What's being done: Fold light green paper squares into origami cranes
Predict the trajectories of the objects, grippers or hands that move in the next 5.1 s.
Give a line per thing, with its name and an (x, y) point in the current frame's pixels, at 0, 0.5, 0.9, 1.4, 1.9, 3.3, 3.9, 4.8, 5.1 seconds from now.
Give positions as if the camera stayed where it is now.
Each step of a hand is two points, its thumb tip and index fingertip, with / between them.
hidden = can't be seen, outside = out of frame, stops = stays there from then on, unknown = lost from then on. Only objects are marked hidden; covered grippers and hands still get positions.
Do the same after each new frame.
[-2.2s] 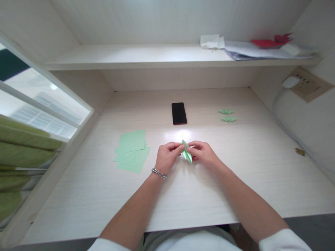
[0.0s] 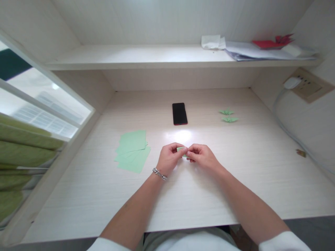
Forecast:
partly folded light green origami paper: (183, 151) (184, 152) (188, 154) (188, 152) (187, 152) (189, 144) stops
right hand: (185, 153)/(186, 156) (188, 150)/(188, 152) (191, 148)/(192, 145) (192, 145)/(193, 139) (188, 152)/(192, 154) (190, 146)/(192, 145) (190, 147)/(190, 146) stops

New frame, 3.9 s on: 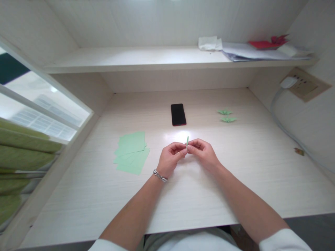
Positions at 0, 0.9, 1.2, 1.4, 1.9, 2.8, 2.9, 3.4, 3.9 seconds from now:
partly folded light green origami paper: (187, 144) (186, 143) (186, 144) (186, 147) (185, 152) (185, 155) (185, 155) (184, 158) (183, 158)
left hand: (187, 151)/(185, 148) (187, 149)/(186, 147) (186, 148)/(186, 146) (185, 148)/(185, 145) (185, 149)/(181, 142) (185, 149)/(184, 148) (185, 149)/(184, 148) (184, 148)/(183, 150) (184, 148)/(183, 151)
right hand: (189, 148)/(189, 147) (189, 147)/(186, 148) (188, 148)/(188, 147) (188, 149)/(189, 146) (186, 151)/(188, 146) (188, 151)/(187, 153) (188, 150)/(187, 153) (185, 152)/(185, 155) (185, 153)/(185, 156)

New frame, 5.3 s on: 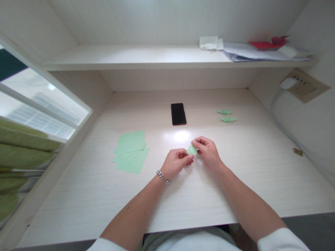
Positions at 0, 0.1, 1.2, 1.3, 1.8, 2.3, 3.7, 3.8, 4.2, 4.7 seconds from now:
partly folded light green origami paper: (192, 151) (194, 151) (187, 144) (187, 144) (187, 148) (186, 150) (180, 147) (180, 148) (182, 150) (179, 147)
left hand: (194, 155)/(192, 159) (193, 154)/(193, 158) (187, 150)/(183, 143) (187, 150)/(183, 144) (183, 150)/(185, 149) (187, 150)/(179, 146) (182, 144)/(180, 145) (181, 144)/(180, 145) (183, 146)/(181, 147) (179, 143)/(178, 145)
right hand: (193, 143)/(193, 145) (193, 143)/(194, 145) (189, 148)/(190, 142) (189, 148)/(191, 142) (189, 149)/(191, 147) (188, 149)/(191, 146) (183, 152)/(185, 154) (183, 150)/(184, 154) (182, 151)/(186, 156) (183, 157)/(182, 155)

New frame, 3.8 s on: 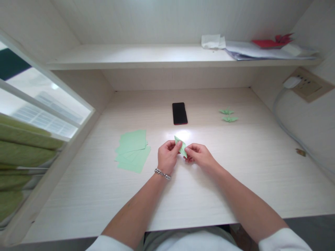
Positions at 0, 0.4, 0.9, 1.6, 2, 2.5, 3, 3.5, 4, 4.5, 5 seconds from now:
partly folded light green origami paper: (182, 147) (184, 149) (180, 147) (185, 151) (185, 154) (184, 152) (185, 153) (187, 156) (186, 153) (182, 148) (186, 150)
right hand: (184, 149)/(186, 153) (183, 150)/(187, 155) (184, 157)/(183, 154) (187, 147)/(187, 151) (186, 149)/(187, 152) (187, 150)/(188, 153) (187, 150)/(187, 153) (187, 149)/(188, 153) (187, 149)/(188, 152) (184, 157)/(186, 149) (188, 147)/(188, 147)

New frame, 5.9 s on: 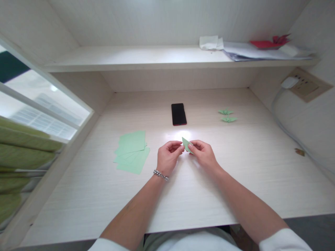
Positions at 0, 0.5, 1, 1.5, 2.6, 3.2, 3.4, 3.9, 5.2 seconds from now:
partly folded light green origami paper: (186, 145) (187, 145) (187, 149) (187, 151) (180, 145) stops
left hand: (186, 148)/(182, 144) (186, 149)/(184, 145) (183, 150)/(184, 148) (187, 152)/(182, 145) (183, 147)/(183, 147) (184, 145)/(183, 146) (184, 146)/(183, 146) (185, 147)/(184, 148) (176, 139)/(179, 145)
right hand: (189, 146)/(187, 146) (190, 146)/(190, 142) (188, 149)/(191, 146) (188, 149)/(191, 146) (185, 152)/(186, 153) stops

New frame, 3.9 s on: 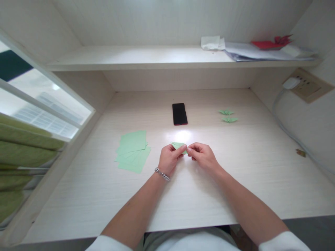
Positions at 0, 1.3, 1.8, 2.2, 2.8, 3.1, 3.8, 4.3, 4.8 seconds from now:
partly folded light green origami paper: (180, 147) (181, 147) (184, 150) (187, 148) (187, 150) (187, 150) (187, 152) (189, 154) (189, 156)
left hand: (186, 147)/(185, 147) (177, 139)/(180, 145) (185, 147)/(182, 143) (185, 146)/(183, 144) (187, 149)/(186, 145) (187, 149)/(185, 145) (188, 152)/(187, 149) stops
right hand: (188, 149)/(188, 154) (187, 150)/(188, 151) (190, 150)/(190, 152) (195, 141)/(193, 142) (190, 148)/(189, 145) (190, 149)/(189, 145) (191, 151)/(189, 148) (192, 151)/(190, 150) (190, 150)/(190, 149)

